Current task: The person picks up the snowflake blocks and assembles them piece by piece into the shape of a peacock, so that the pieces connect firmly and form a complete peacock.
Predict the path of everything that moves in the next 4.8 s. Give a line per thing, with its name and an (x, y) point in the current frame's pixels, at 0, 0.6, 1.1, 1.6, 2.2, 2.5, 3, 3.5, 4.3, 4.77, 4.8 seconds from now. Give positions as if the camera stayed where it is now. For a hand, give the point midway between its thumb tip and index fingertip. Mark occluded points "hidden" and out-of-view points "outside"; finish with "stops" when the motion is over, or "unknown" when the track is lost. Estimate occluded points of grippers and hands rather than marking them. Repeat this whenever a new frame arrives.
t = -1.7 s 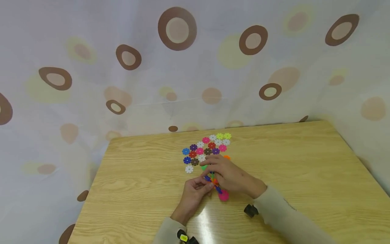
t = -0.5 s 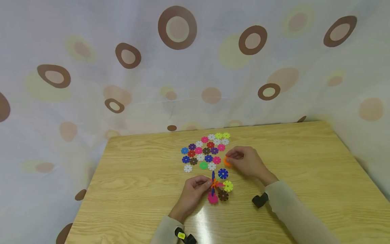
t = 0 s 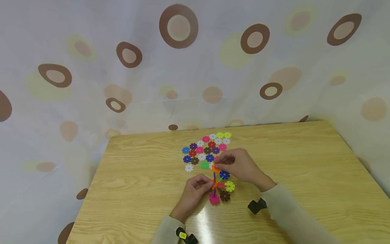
multicolored snowflake block peacock assembly: (218, 184) (218, 185) (218, 187) (217, 187) (213, 174) (208, 173) stops
orange snowflake block: (216, 169) (218, 169) (217, 172) (216, 174) (200, 168) (194, 174) (194, 175) (194, 180) stops
pink snowflake block: (217, 159) (217, 159) (217, 159) (217, 159) (217, 159) (217, 159) (224, 164) (235, 169) (238, 172) (234, 172) (235, 172)
right hand: (219, 164) (218, 164) (217, 167) (217, 169) (222, 152) (223, 156) (225, 162) (234, 167) (238, 170) stops

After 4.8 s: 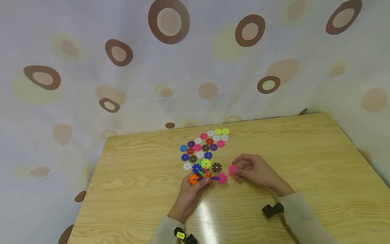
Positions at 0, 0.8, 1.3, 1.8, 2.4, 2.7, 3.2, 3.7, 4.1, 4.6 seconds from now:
pink snowflake block: (233, 169) (228, 173) (228, 172) (227, 172) stops
right hand: (237, 167) (233, 168) (233, 167) (231, 168) stops

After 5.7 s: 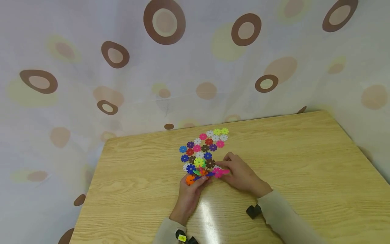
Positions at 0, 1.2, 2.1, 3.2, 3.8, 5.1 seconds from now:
multicolored snowflake block peacock assembly: (202, 171) (203, 172) (203, 172) (202, 172) (202, 172) (205, 141)
orange snowflake block: (190, 180) (191, 180) (190, 180) (190, 180) (190, 180) (212, 150)
pink snowflake block: (225, 172) (225, 174) (223, 172) (224, 168) (223, 167) (195, 131)
white snowflake block: (218, 167) (223, 166) (222, 164) (219, 163) (218, 163) (140, 137)
right hand: (221, 167) (227, 162) (225, 163) (221, 167) (219, 167) (222, 163)

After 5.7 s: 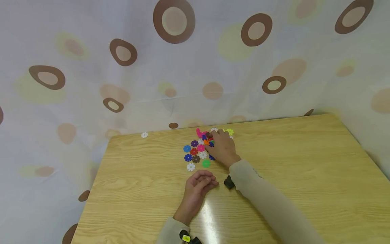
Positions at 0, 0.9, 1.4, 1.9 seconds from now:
multicolored snowflake block peacock assembly: (207, 141) (209, 169) (209, 170) (205, 168)
pink snowflake block: (198, 131) (190, 167) (187, 171) (183, 172)
right hand: (211, 142) (214, 168) (224, 167) (222, 151)

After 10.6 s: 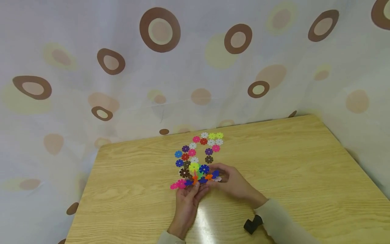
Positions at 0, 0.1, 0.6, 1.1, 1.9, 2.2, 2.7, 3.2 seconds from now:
multicolored snowflake block peacock assembly: (195, 177) (196, 177) (199, 180) (203, 180) (202, 180) (201, 179) (196, 177) (197, 177)
dark blue snowflake block: (216, 174) (217, 174) (220, 178) (224, 178) hidden hidden (217, 175) (217, 176)
left hand: (204, 177) (205, 178) (208, 183) (211, 184) (210, 184) (209, 184) (203, 179) (203, 178)
right hand: (212, 172) (211, 174) (212, 183) (210, 169) (197, 176) (200, 169) (211, 158) (215, 165)

